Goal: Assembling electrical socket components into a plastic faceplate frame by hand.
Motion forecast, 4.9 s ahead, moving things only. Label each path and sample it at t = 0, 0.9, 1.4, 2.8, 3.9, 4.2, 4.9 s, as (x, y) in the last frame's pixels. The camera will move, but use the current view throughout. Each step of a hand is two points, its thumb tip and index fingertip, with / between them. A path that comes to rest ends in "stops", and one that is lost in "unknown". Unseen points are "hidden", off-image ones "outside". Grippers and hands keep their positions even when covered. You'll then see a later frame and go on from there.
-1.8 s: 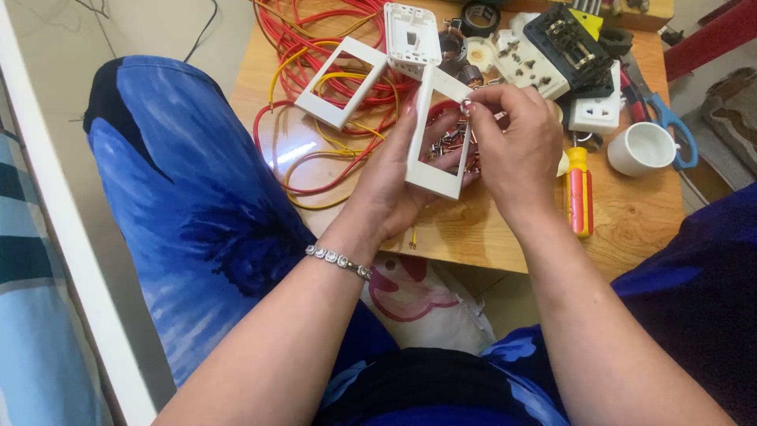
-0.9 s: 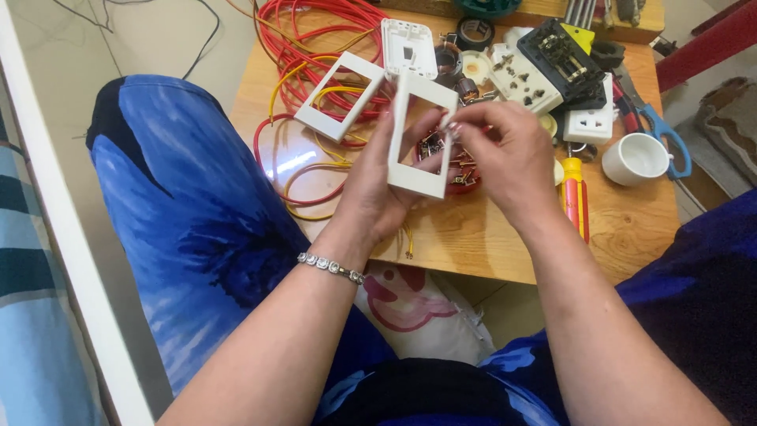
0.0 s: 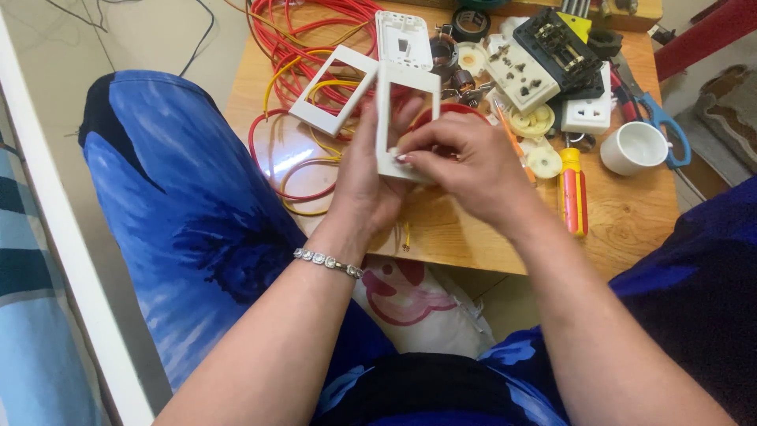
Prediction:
white plastic faceplate frame: (408, 122) (450, 153) (431, 154) (440, 142) (438, 150) (437, 151) (451, 153)
small white tissue wad: (396, 155) (452, 95) (462, 97) (455, 91) (448, 101) (449, 101) (467, 96)
left hand: (361, 100)/(401, 98) (427, 122)/(460, 116) (405, 115)/(442, 109) (435, 139)/(440, 104) (431, 144)/(438, 114) (432, 143)/(440, 114) (425, 121)/(417, 111)
right hand: (405, 164)/(399, 152) (465, 100)/(460, 100) (474, 105)/(469, 99) (472, 90)/(461, 86) (461, 103)/(455, 97) (462, 103)/(455, 97) (474, 104)/(463, 95)

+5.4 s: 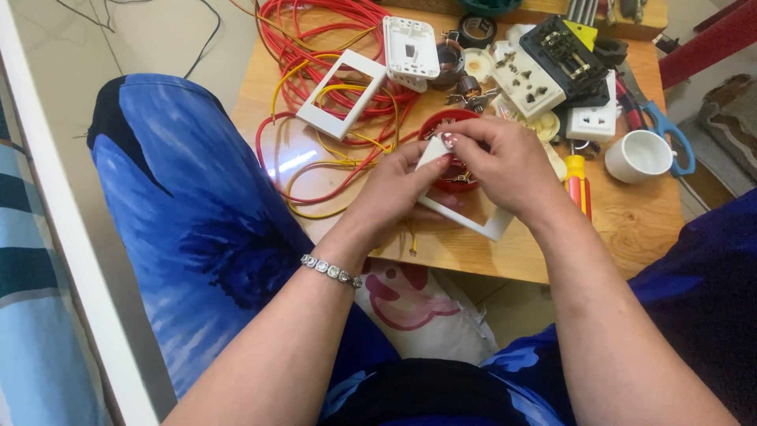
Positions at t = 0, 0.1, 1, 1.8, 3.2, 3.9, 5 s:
white plastic faceplate frame: (466, 187) (456, 176) (452, 163) (438, 181) (433, 174) (437, 177) (403, 149)
small white tissue wad: (444, 138) (445, 138) (488, 119) (458, 122) (460, 128) (427, 124) (425, 131)
left hand: (444, 159)/(446, 149) (434, 147)/(438, 141) (417, 158)/(415, 150) (434, 153)/(436, 136) (416, 144)/(417, 132) (427, 148)/(429, 134) (375, 116)/(393, 117)
right hand: (457, 145)/(441, 135) (461, 141)/(444, 131) (493, 127)/(488, 110) (465, 130)/(468, 123) (468, 133)/(466, 125) (433, 133)/(433, 125) (436, 140)/(430, 128)

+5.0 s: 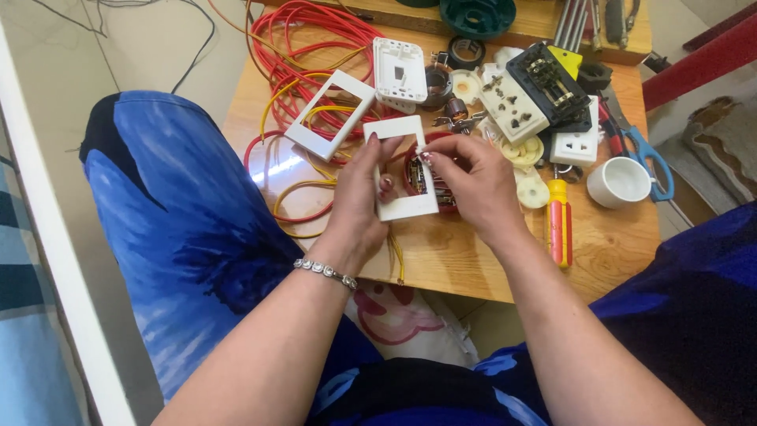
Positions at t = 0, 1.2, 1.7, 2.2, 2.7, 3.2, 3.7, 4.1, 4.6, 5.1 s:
white plastic faceplate frame: (400, 168) (393, 165) (385, 156) (403, 161) (412, 168) (411, 169) (416, 174) (414, 171) (416, 175) (403, 161)
small white tissue wad: (421, 153) (416, 162) (413, 155) (432, 137) (451, 126) (454, 123) (455, 126) (451, 128) (452, 133) (430, 145)
left hand: (374, 137)/(391, 137) (367, 130)/(384, 129) (355, 125)/(373, 122) (374, 132)/(383, 126) (387, 133)/(398, 129) (385, 137)/(397, 132) (395, 137)/(407, 134) (391, 136)/(404, 134) (395, 137)/(408, 136) (372, 132)/(385, 128)
right hand: (431, 161)/(426, 150) (425, 171)/(421, 158) (423, 169)/(420, 157) (431, 151)/(429, 146) (449, 142)/(460, 126) (465, 126)/(463, 115) (458, 133)/(456, 115) (462, 141)/(453, 126) (461, 140)/(458, 123) (440, 155)/(434, 139)

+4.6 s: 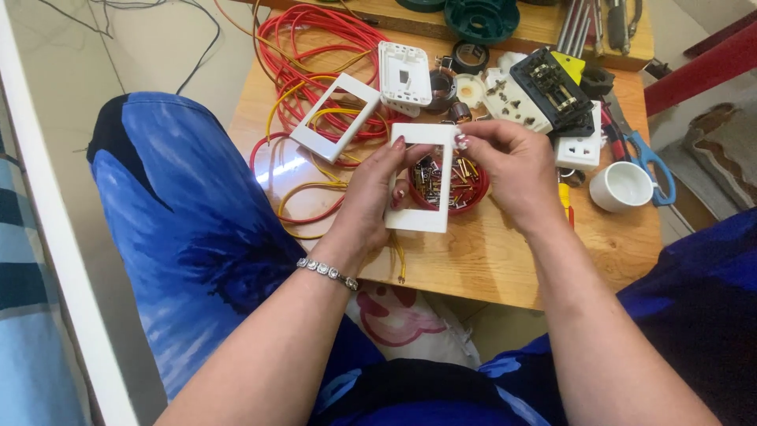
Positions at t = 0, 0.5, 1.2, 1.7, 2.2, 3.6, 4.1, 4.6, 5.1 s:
white plastic faceplate frame: (420, 178) (408, 164) (403, 161) (379, 139) (379, 142) (381, 141) (374, 137) (373, 137) (379, 140)
small white tissue wad: (457, 136) (435, 148) (429, 151) (418, 163) (402, 170) (394, 182) (388, 186) (393, 182) (385, 184)
left hand: (399, 139)/(412, 139) (377, 134)/(390, 131) (378, 127)/(387, 122) (345, 116)/(359, 108) (346, 119)/(355, 110) (351, 118)/(357, 106) (341, 116)/(346, 106) (339, 116)/(345, 106) (347, 118)/(353, 108)
right hand: (465, 144)/(462, 127) (444, 158)/(438, 142) (441, 163)/(432, 146) (430, 169)/(426, 157) (409, 178)/(408, 171) (398, 189)/(399, 184) (396, 192)/(395, 186) (398, 187)/(399, 182) (387, 197)/(390, 189)

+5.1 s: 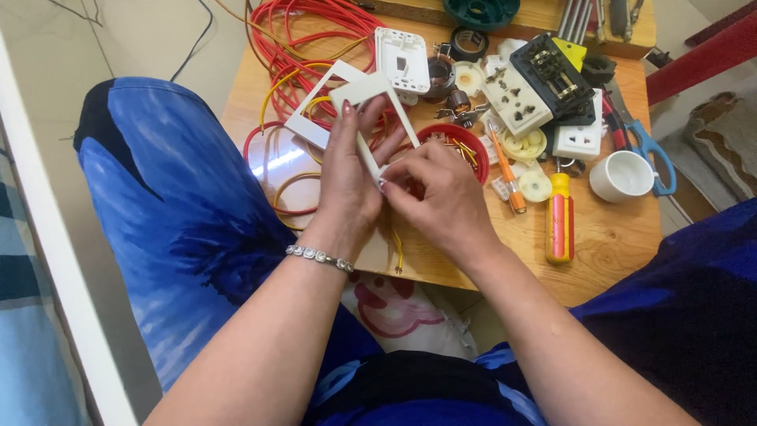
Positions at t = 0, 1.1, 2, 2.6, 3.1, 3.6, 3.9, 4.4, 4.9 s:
white plastic faceplate frame: (376, 130) (445, 175) (426, 157) (452, 144) (431, 149) stops
small white tissue wad: (382, 175) (444, 131) (458, 127) (468, 113) (424, 164) (415, 126) (431, 127) (417, 121) (429, 124)
left hand: (343, 107)/(349, 97) (433, 148)/(443, 143) (407, 130)/(414, 122) (390, 102)/(405, 104) (399, 131)/(388, 114) (399, 126)/(401, 115) (401, 128)/(403, 117) (405, 126)/(409, 111) (398, 127)/(407, 121)
right hand: (384, 188)/(387, 180) (452, 133)/(450, 130) (468, 136)/(465, 128) (472, 122)/(470, 94) (435, 171)/(426, 140) (425, 136)/(423, 123) (446, 132)/(440, 126) (420, 129)/(427, 122) (435, 125)/(439, 109)

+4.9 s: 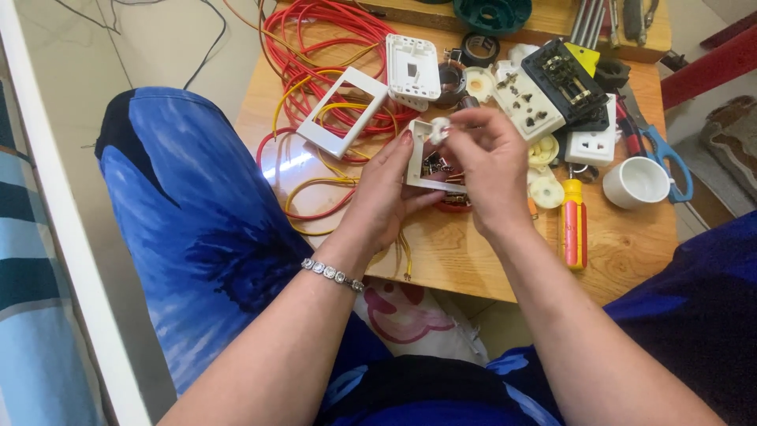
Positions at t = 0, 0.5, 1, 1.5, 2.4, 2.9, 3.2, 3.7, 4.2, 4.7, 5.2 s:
small white tissue wad: (439, 130) (419, 138) hidden hidden (426, 173) (425, 180) (430, 185) (443, 183) (455, 186) (478, 170) (477, 179)
right hand: (445, 132)/(449, 116) (429, 149)/(421, 134) (425, 153)/(416, 144) (420, 167)/(414, 155) (437, 176)/(432, 168) (433, 186)/(434, 182) (440, 188)/(438, 182) (455, 184)/(448, 178) (462, 189)/(458, 182) (485, 168)/(484, 164) (489, 182)/(481, 176)

